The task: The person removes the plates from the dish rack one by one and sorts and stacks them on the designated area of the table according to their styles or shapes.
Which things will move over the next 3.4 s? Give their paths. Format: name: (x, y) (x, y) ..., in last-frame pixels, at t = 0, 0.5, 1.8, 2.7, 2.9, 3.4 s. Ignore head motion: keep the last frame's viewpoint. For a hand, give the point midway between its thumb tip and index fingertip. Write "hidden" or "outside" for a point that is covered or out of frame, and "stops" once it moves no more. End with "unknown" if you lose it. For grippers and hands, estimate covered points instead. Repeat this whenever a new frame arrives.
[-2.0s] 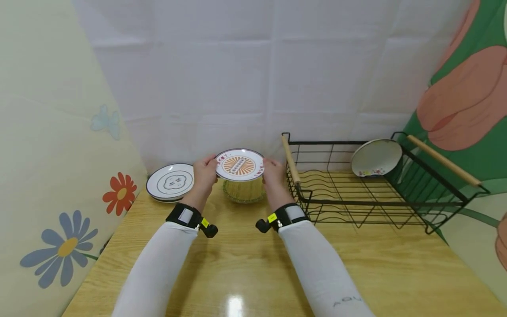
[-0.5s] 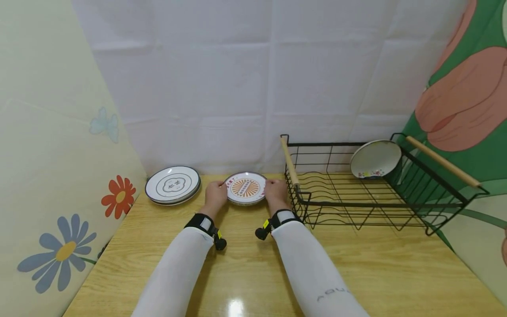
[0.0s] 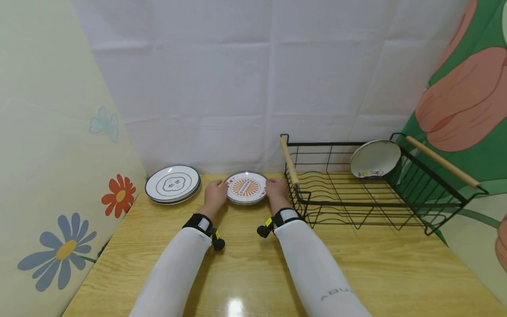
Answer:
left hand: (234, 182) (232, 179) (247, 192) (245, 187) (244, 187) unknown
right hand: (279, 181) (273, 180) (279, 203) (297, 189) (315, 172) unknown

